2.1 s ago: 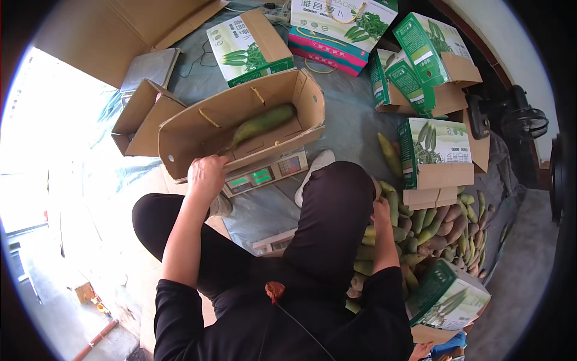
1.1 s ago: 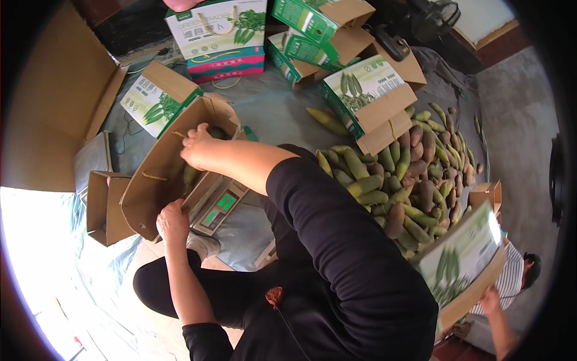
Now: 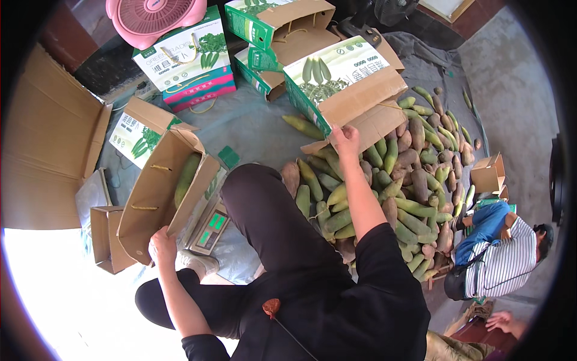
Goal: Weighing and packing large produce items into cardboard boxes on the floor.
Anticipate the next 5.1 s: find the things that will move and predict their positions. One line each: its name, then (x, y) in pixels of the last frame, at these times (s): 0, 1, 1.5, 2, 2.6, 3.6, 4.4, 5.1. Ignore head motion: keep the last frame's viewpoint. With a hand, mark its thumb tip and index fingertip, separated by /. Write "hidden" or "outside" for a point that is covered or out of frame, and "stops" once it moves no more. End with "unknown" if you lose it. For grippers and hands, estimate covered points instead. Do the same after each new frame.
brown radish with greenish end: hidden (391, 188) (388, 188) (382, 194) (176, 138) hidden hidden (183, 221)
yellowish green radish: (338, 194) (338, 194) (338, 194) (338, 194) (338, 194) (338, 194) (345, 192) (337, 156)
left hand: (173, 236)/(170, 230) (172, 235)/(167, 229) (170, 237)/(167, 231) (178, 237)/(176, 230) (182, 234)/(180, 227) (175, 233)/(170, 226) (177, 239)/(174, 231) (185, 236)/(183, 234)
right hand: (334, 127)/(342, 127) (350, 168)/(353, 162) (380, 201)/(392, 192) (380, 206)/(390, 192) (170, 146)/(178, 114) (313, 133)/(314, 122) (357, 177)/(368, 175) (337, 163)/(347, 147)

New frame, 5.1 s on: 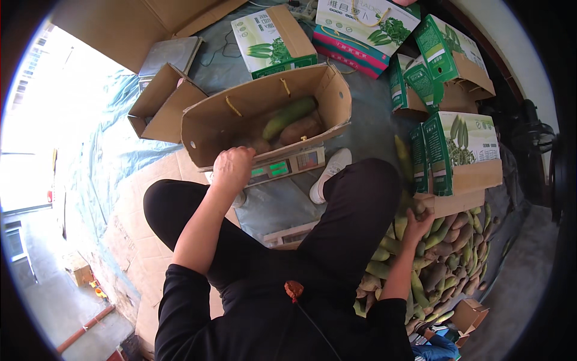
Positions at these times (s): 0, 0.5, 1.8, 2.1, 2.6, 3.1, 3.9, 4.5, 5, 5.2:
yellowish green radish: (415, 206) (345, 91) hidden hidden hidden hidden hidden hidden hidden hidden
green radish: (379, 269) (379, 269) (379, 269) (379, 269) (382, 268) (453, 209) (259, 131) stops
left hand: (251, 162)/(250, 159) (252, 161)/(250, 159) (250, 154)/(248, 146) (243, 152)/(241, 145) (240, 153)/(238, 146) (238, 152)/(238, 144) (243, 152)/(243, 145) (239, 152)/(239, 143) (241, 161)/(246, 148) (228, 160)/(232, 144)
right hand: (409, 210)/(425, 205) (343, 112)/(360, 77) (393, 269)/(395, 272) (384, 267)/(383, 276) (382, 259)/(391, 267) (429, 202)/(461, 203) (264, 134)/(274, 122) (405, 248)/(412, 246) (386, 251)/(398, 245) (383, 252)/(397, 245)

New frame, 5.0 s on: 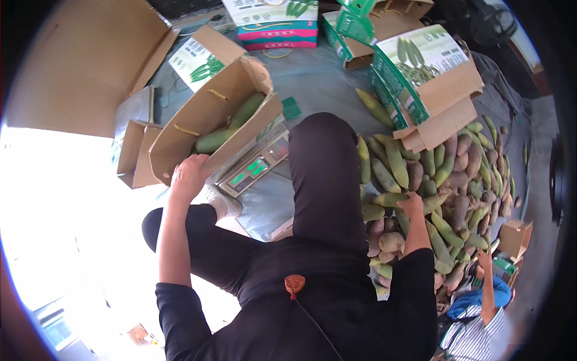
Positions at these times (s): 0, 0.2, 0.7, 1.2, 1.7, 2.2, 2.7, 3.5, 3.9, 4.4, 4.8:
open cardboard produce box with rope handles: (216, 122) (217, 120) (214, 123) (213, 123) (212, 125) (218, 125) (221, 124) (213, 125) (210, 126) stops
curved green radish: (390, 199) (390, 201) (390, 201) (406, 134) (232, 86) (232, 121) stops
thick green radish: (372, 212) (372, 212) (372, 212) (372, 212) (372, 212) (372, 212) (380, 187) (386, 176) (397, 145) (244, 78) (214, 149)
left hand: (208, 171)/(208, 159) (195, 175)/(194, 161) (185, 167)/(183, 158) (192, 171)/(192, 164) (196, 176)/(196, 168) (193, 174)/(192, 169) (190, 164)/(189, 161) (189, 164)/(188, 160) (192, 160)/(191, 156) (184, 160)/(183, 155) (175, 158)/(175, 154)
right hand: (398, 204)/(409, 194) (397, 207)/(408, 194) (393, 211)/(403, 197) (417, 153)/(430, 135) (237, 80)/(246, 55) (397, 146)/(401, 141) (385, 197)/(392, 189) (371, 193)/(381, 179) (404, 147)/(415, 137) (256, 67)/(269, 42) (310, 84)/(312, 71)

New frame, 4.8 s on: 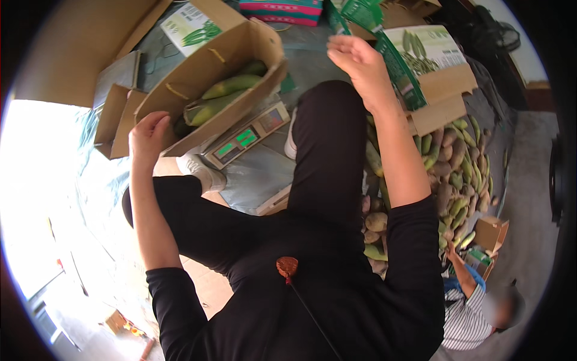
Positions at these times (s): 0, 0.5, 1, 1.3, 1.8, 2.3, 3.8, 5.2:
left hand: (166, 119)/(165, 114) (165, 118)/(165, 114) (163, 121)/(162, 117) (168, 115)/(166, 110) (151, 115)/(147, 108) (150, 120)/(134, 109) (143, 119)/(139, 124) (151, 120)/(149, 124)
right hand: (331, 52)/(332, 42) (354, 188)/(357, 185) (346, 190)/(346, 191) (352, 189)/(347, 191) (350, 186)/(346, 189) (348, 184)/(344, 187) (354, 192)/(351, 192) (282, 37)/(287, 33)

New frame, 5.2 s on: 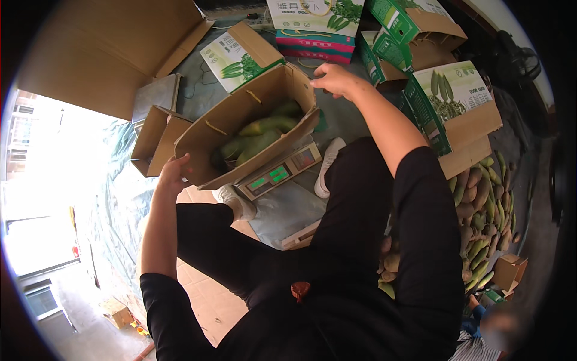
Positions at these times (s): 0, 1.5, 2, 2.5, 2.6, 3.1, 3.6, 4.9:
open cardboard produce box with rope handles: (248, 126) (184, 266) (227, 296) (204, 291) (203, 280) (208, 278) (223, 306) (198, 331)
green and white cardboard produce box: (453, 106) (453, 106) (453, 106) (453, 106) (453, 106) (461, 107) (453, 101) outside
left hand: (187, 153)/(185, 155) (172, 295)/(174, 294) (195, 322)/(193, 324) (226, 248)/(223, 241) (233, 248)/(231, 240) (236, 264)/(234, 257) (240, 270)/(244, 266) (182, 179)/(174, 163)
right hand: (312, 82)/(316, 76) (192, 233)/(197, 214) (193, 250)/(189, 247) (252, 92)/(247, 78) (370, 67)/(368, 52) (470, 145)/(474, 151) (463, 132)/(459, 136) (397, 92)/(394, 79)

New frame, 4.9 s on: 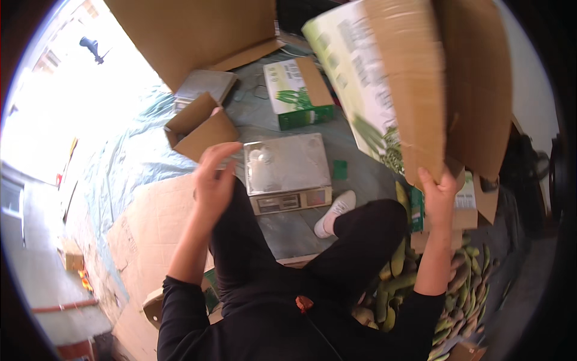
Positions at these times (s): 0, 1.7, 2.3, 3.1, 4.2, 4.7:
green and white cardboard produce box: (410, 86) (286, 142) (286, 142) (292, 140) (289, 142) (279, 141)
left hand: (235, 164)/(237, 147) (265, 177)/(268, 176) (265, 179)/(270, 176) (271, 181)/(276, 176) (269, 183)/(273, 179) (256, 177)/(260, 171)
right hand: (423, 170)/(424, 160) (386, 237)/(389, 229) (385, 235)/(387, 229) (396, 167)/(409, 138) (383, 160)/(383, 145) (370, 260)/(373, 254)

